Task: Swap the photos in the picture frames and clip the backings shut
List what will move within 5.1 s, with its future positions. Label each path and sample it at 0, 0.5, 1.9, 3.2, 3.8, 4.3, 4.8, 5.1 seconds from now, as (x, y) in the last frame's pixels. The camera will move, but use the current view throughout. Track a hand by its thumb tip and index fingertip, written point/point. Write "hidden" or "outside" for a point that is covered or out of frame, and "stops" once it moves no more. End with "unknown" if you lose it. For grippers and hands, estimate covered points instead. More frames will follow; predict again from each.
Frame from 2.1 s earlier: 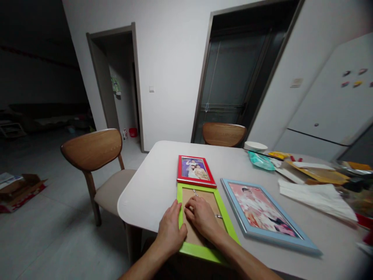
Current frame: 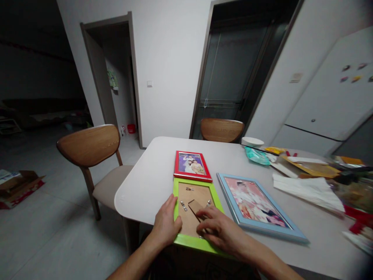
brown backing board of green frame: (195, 210) (197, 210) (148, 203) (141, 203) stops
photo of woman in yellow dress with paper insert: hidden hidden (199, 214) (175, 210) (175, 208) (180, 194) (208, 214) (201, 211)
left hand: (177, 218)/(177, 197) (177, 218)/(176, 198) (138, 198)/(135, 187) (157, 224)/(155, 204) (169, 239)/(178, 206) (171, 198)/(168, 185) (187, 234)/(185, 209) (198, 260)/(195, 231)
right hand: (205, 233)/(199, 233) (200, 215)/(198, 205) (218, 207)/(215, 195) (218, 209)/(214, 201) (185, 195)/(180, 189) (192, 194)/(186, 194) (220, 197)/(209, 191) (209, 193)/(202, 189)

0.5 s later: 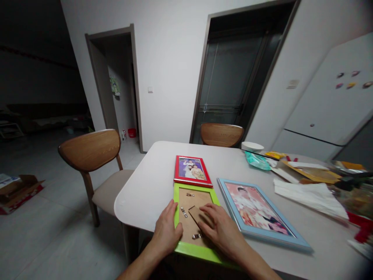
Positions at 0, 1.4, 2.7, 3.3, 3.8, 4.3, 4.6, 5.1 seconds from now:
brown backing board of green frame: (197, 216) (148, 209) (141, 209) stops
photo of woman in yellow dress with paper insert: hidden (200, 220) (175, 216) (176, 214) (180, 199) (209, 220) (201, 217) (198, 218)
left hand: (178, 224)/(176, 203) (138, 204)/(135, 193) (157, 230)/(155, 210) (169, 247)/(178, 212) (171, 204)/(168, 191) (187, 241)/(185, 215) (199, 269)/(196, 238) (186, 263)/(189, 230)
right hand: (201, 221)/(198, 211) (218, 213)/(215, 201) (219, 215)/(214, 207) (185, 201)/(180, 195) (192, 200)/(186, 199) (220, 202)/(209, 196) (209, 198)/(202, 194) (207, 204)/(207, 200)

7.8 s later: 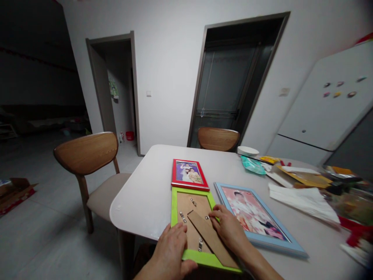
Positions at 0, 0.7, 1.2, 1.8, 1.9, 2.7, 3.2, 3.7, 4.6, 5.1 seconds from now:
green picture frame: (198, 226) (197, 228) (195, 224) (197, 225) (196, 225) (196, 225) (196, 225) (195, 228) (218, 214) (267, 208)
left hand: (196, 270)/(191, 241) (195, 274)/(190, 244) (192, 273)/(188, 251) (191, 272)/(188, 247) (191, 272)/(189, 246) (191, 275)/(188, 240) (197, 278)/(189, 247) outside/(190, 245) (220, 259)/(210, 246) (249, 234)/(246, 209)
right hand: (212, 215)/(208, 218) (212, 219)/(207, 216) (184, 215)/(180, 217) (194, 225)/(188, 223) (201, 239)/(195, 236) (203, 235)/(195, 235) (190, 202)/(188, 204) (188, 195)/(191, 197) (215, 224)/(200, 228) (272, 199)/(266, 198)

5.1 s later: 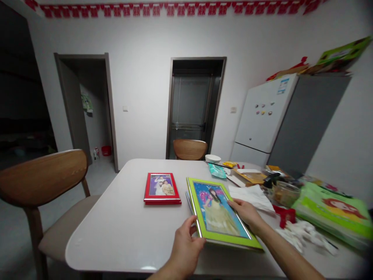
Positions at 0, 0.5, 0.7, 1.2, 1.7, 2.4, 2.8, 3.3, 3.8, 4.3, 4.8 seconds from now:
green picture frame: (219, 212) (212, 215) stops
photo of woman in yellow dress with paper insert: (218, 209) (211, 213) (207, 213) stops
red picture frame: (162, 187) (162, 187) (162, 187) (160, 188) (154, 205) (162, 244) (161, 246) (161, 245) stops
purple wedding photo with paper insert: (162, 186) (162, 186) (162, 186) (160, 187) (153, 205) hidden hidden hidden hidden hidden hidden
left hand: (204, 240)/(203, 216) (197, 243)/(196, 223) (198, 246)/(193, 223) (151, 208)/(150, 193) (150, 209)/(146, 196) (139, 245)/(140, 219) (140, 250)/(139, 223) (139, 249)/(139, 225) stops
right hand: (226, 201)/(223, 201) (228, 210)/(225, 206) (217, 206)/(216, 200) (171, 194)/(173, 191) (163, 195)/(162, 195) outside (175, 234)/(172, 232) (163, 229)/(161, 225) (156, 218)/(156, 219) (163, 249)/(155, 241) (163, 251)/(160, 238)

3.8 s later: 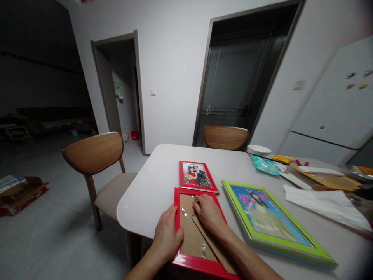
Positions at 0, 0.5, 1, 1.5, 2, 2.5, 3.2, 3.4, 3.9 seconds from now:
red picture frame: (202, 229) (204, 231) (203, 229) (207, 237) (204, 231) (214, 228) (209, 225) (204, 228) (205, 229)
brown backing board of red frame: (200, 227) (200, 227) (201, 225) (194, 216) (152, 219) (142, 220) stops
purple wedding photo with paper insert: hidden hidden hidden hidden (203, 228) (210, 219) (184, 208) (171, 215) (181, 220)
left hand: (178, 227)/(176, 206) (180, 228)/(177, 206) (180, 228)/(177, 207) (179, 210)/(180, 209) (142, 208)/(139, 202) outside/(211, 224) (180, 227)/(181, 203) (159, 231)/(156, 209) (166, 246)/(168, 219)
right hand: (194, 203)/(193, 204) (205, 235)/(195, 224) (205, 236)/(200, 223) (202, 220)/(196, 209) (224, 226)/(220, 211) (227, 208)/(228, 193) (225, 214)/(223, 196) (226, 224)/(220, 208) (204, 215)/(203, 202)

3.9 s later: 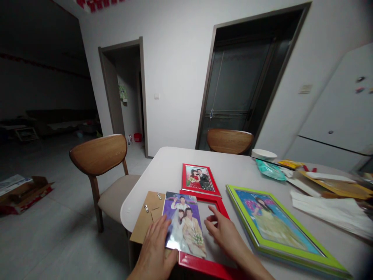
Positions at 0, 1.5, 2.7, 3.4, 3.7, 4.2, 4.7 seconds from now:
brown backing board of red frame: (148, 219) (148, 219) (207, 229) (207, 228) (205, 227) (208, 232) (208, 232)
purple wedding photo with paper insert: (184, 224) (208, 230) hidden hidden hidden hidden hidden
left hand: (169, 250)/(171, 222) (207, 276)/(201, 239) (201, 266)/(199, 234) outside/(198, 256) outside/(197, 257) outside/(198, 251) outside/(200, 255)
right hand: (207, 220)/(207, 206) (218, 217)/(218, 216) (229, 257)/(217, 237) (212, 262)/(201, 253) (216, 267)/(204, 253) (221, 228)/(219, 231) (222, 230)/(222, 232)

